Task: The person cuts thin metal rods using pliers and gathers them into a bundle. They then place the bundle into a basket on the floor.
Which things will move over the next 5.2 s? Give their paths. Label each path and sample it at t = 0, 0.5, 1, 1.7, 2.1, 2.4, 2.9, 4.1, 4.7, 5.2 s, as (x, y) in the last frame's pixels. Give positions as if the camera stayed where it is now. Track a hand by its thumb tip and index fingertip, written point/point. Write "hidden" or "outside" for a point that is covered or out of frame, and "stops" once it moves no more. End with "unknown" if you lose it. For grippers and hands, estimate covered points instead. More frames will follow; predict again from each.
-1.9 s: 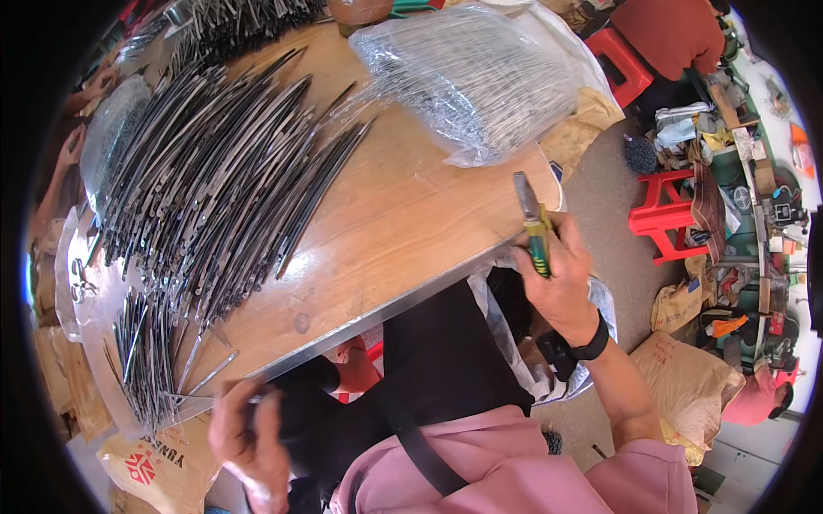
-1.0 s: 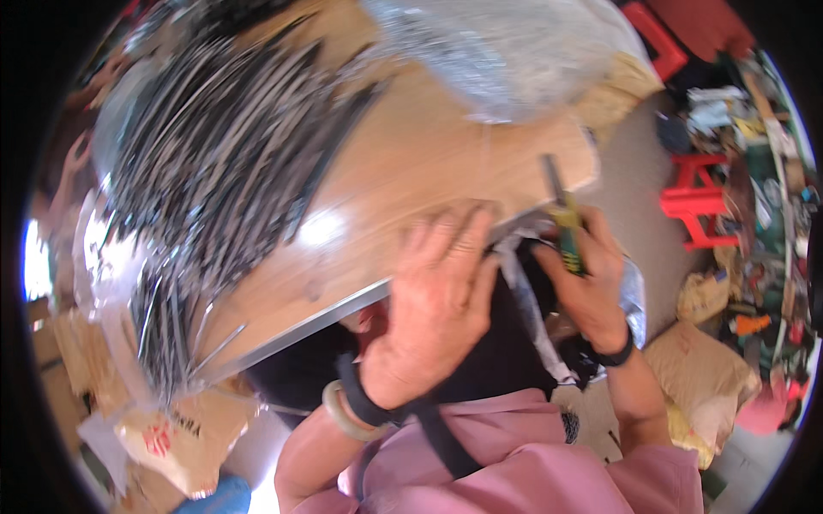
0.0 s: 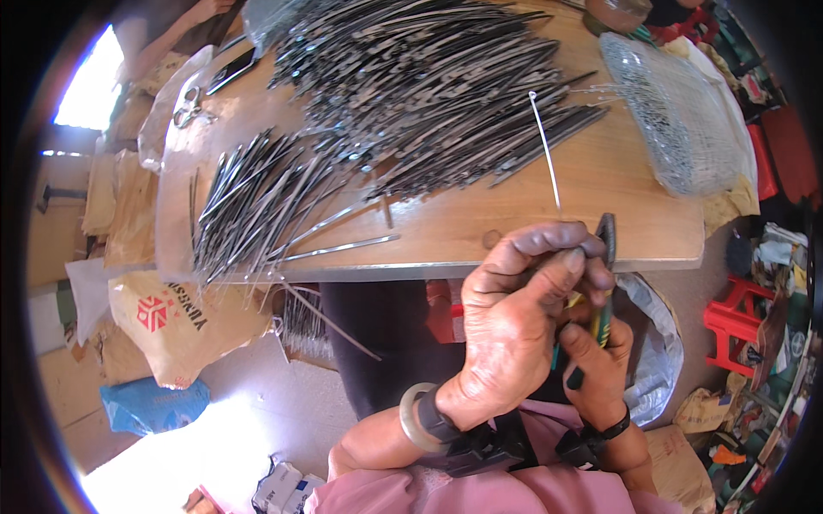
yellow and green pliers: (601, 293) (604, 279) (608, 253) (622, 241) (665, 221) (671, 235) (718, 244) (519, 283) (500, 340) (668, 289)
hinged metal rib: hidden hidden hidden hidden hidden hidden (406, 278) (461, 331) (480, 357) (498, 333)
thin steel wire: (556, 193) (521, 281) (518, 276) (507, 289) (558, 267) (558, 287) (547, 335) (495, 336) hidden hidden
left hand: (569, 262)/(570, 232) (463, 338)/(477, 313) (310, 318)/(316, 305) (271, 237)/(270, 220) (364, 208)/(362, 183) (239, 226)/(238, 224) (379, 370)/(433, 289) (462, 369)/(469, 360) (507, 337)/(512, 353) (490, 344)/(492, 332)
right hand: (562, 336)/(559, 322) (571, 322)/(572, 309) (565, 300)/(574, 290) (583, 292)/(587, 285) (645, 263)/(639, 251) (641, 279)/(640, 267) (662, 315)/(667, 290) (562, 322)/(556, 292) (547, 353)/(541, 337) (604, 326)/(613, 313)

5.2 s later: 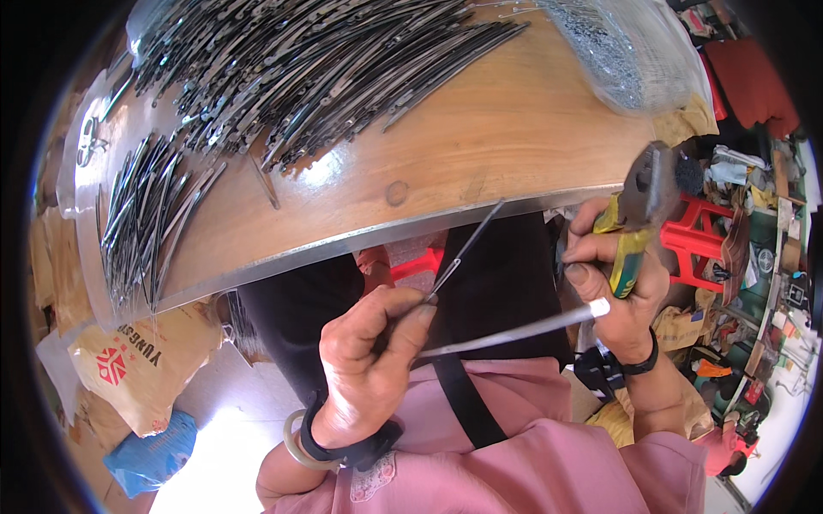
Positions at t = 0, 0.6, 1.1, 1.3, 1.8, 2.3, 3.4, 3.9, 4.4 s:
yellow and green pliers: (635, 221) (526, 323) (520, 311) (512, 314) (397, 275) (495, 27) (645, 189) (638, 209) (592, 210)
hinged metal rib: (431, 302) (435, 319) (441, 309) (445, 305) (321, 264) hidden hidden hidden hidden
hinged metal rib: hidden hidden hidden hidden hidden hidden (275, 276) (406, 321) (393, 324)
left hand: (424, 317)/(422, 302) (423, 327)/(427, 321) (433, 318)/(437, 312) (438, 327)/(438, 314) (330, 278)/(324, 281) (221, 284)/(196, 246) (371, 349)/(359, 305) (427, 341)/(423, 325) (407, 339)/(407, 327)
right hand: (560, 274)/(569, 256) (516, 357)/(513, 320) (523, 346)/(512, 311) (523, 355)/(507, 320) (445, 330)/(446, 280) (545, 56)/(545, 41) (666, 228)/(652, 220) (581, 262)/(583, 238) (548, 258)/(561, 230)

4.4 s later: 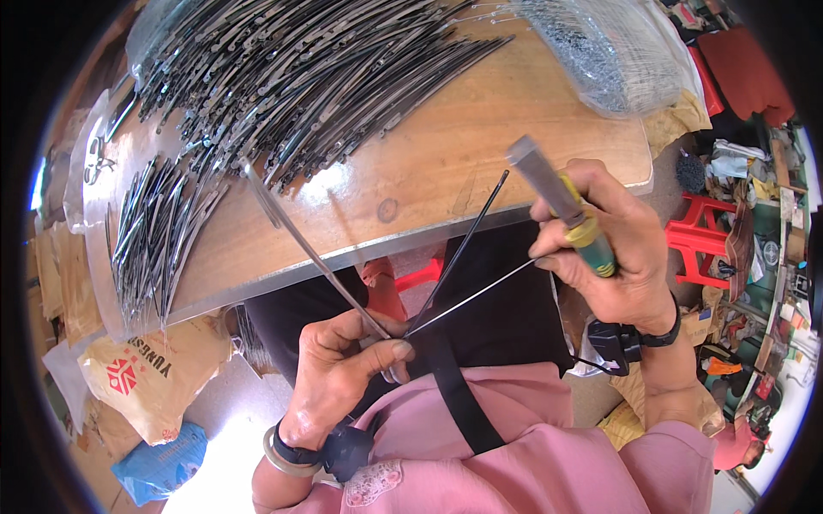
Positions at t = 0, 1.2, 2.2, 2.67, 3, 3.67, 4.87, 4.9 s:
yellow and green pliers: (575, 218) (464, 307) (430, 205) (473, 24) (616, 27) (697, 172) (522, 215) (513, 225)
hinged metal rib: (390, 334) (394, 321) (216, 310) hidden hidden hidden hidden hidden
hinged metal rib: hidden hidden hidden hidden hidden (339, 309) (383, 306) (384, 308)
thin steel wire: hidden hidden hidden hidden hidden (549, 329) (449, 294) (450, 297)
left hand: (404, 348)/(403, 337) (412, 310)/(431, 304) (224, 297)/(225, 292) (253, 237)/(236, 192) (228, 190)/(227, 165) (368, 361)/(401, 313) (399, 326)/(399, 324) (399, 326)/(399, 325)
right hand: (532, 267)/(545, 240) (504, 305)/(504, 283) (470, 262)/(449, 196) (535, 49)/(528, 31) (613, 53)/(630, 30) (689, 231)/(669, 205) (508, 282)/(507, 260) (508, 285)/(506, 262)

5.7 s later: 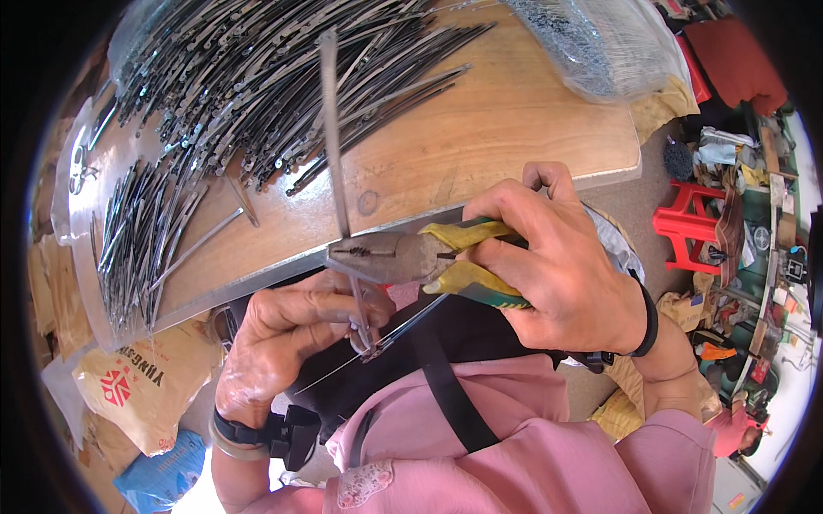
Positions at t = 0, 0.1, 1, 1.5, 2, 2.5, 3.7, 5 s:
yellow and green pliers: (437, 260) (432, 275) (491, 306) (466, 317) (452, 319) (459, 302) (446, 262) (410, 291)
hinged metal rib: (360, 315) (360, 323) (417, 299) (404, 293) (384, 296) (387, 281) (367, 225) (348, 251)
thin steel wire: (366, 356) (351, 372) hidden hidden hidden (325, 404) (280, 358) (285, 381)
left hand: (354, 339)/(381, 303) (365, 335)/(392, 297) (399, 329)/(400, 328) (396, 321)/(394, 321) (375, 321)/(372, 324) (377, 314)/(379, 274) (242, 205)/(248, 189) (245, 249)/(256, 234)
right hand: (507, 299)/(488, 256) (504, 307)/(478, 268) (496, 359)/(478, 319) (480, 358)/(485, 320) (471, 366)/(466, 324) (479, 351)/(480, 311) (452, 334)/(441, 293) (411, 350)/(420, 326)

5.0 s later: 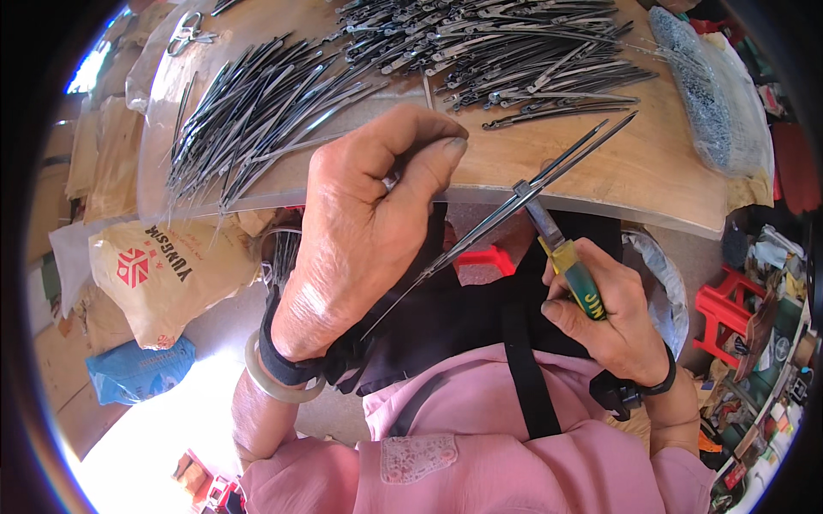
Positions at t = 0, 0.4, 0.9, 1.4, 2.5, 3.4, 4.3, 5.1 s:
yellow and green pliers: (562, 257) (548, 247) (662, 185) (653, 158) (653, 158) (653, 158) (646, 164) (669, 53)
hinged metal rib: (517, 202) (495, 212) (471, 209) (518, 218) (566, 221) (399, 197) hidden hidden
thin steel wire: (390, 310) (416, 332) (422, 314) (494, 330) hidden hidden hidden hidden
left hand: (450, 149)/(458, 143) (525, 216)/(520, 193) (485, 185)/(503, 178) (518, 231)/(527, 211) (478, 279)/(474, 236) (364, 260)/(361, 225) (304, 135)/(301, 102) (491, 60)/(498, 39)
right hand: (546, 311)/(557, 292) (542, 318)/(543, 291) (646, 222)/(663, 211) (584, 288)/(588, 223) (630, 187)/(611, 171) (581, 242)/(602, 188) (640, 200)/(665, 185) (691, 87)/(691, 74)

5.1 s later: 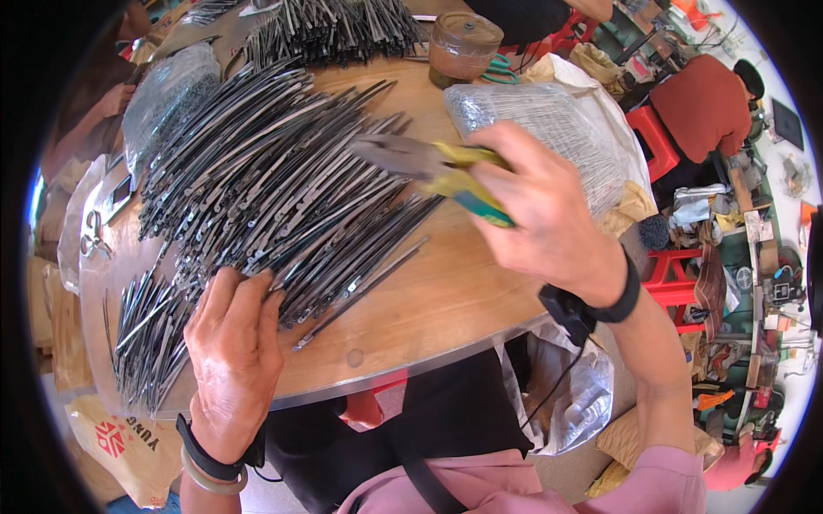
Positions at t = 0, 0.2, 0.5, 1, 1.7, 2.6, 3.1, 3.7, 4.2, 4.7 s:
yellow and green pliers: (444, 171) (388, 173) (513, 96) (603, 265) (463, 357) (409, 398) (431, 438) (423, 431) (441, 191) (607, 137)
hinged metal rib: hidden hidden hidden (215, 399) (355, 432) (367, 437) (367, 445) (377, 440) (187, 412) hidden
thin steel wire: hidden hidden hidden (538, 311) (412, 424) hidden hidden hidden hidden hidden
left hand: (269, 301)/(265, 281) (273, 337)/(269, 324) (288, 351)/(285, 341) (260, 464)/(268, 436) (374, 453)/(376, 450) (377, 464)/(384, 454) (376, 443)/(388, 442) (369, 434)/(372, 434) (194, 419)/(189, 410) (321, 344)/(314, 336)
right hand: (479, 197)/(472, 183) (433, 187)/(426, 177) (520, 145)/(525, 116) (599, 292)/(593, 275) (438, 414)/(443, 398) (455, 416)/(443, 400) (435, 436)/(436, 420) (442, 461)/(442, 434) (443, 254)/(448, 232) (542, 178)/(559, 151)

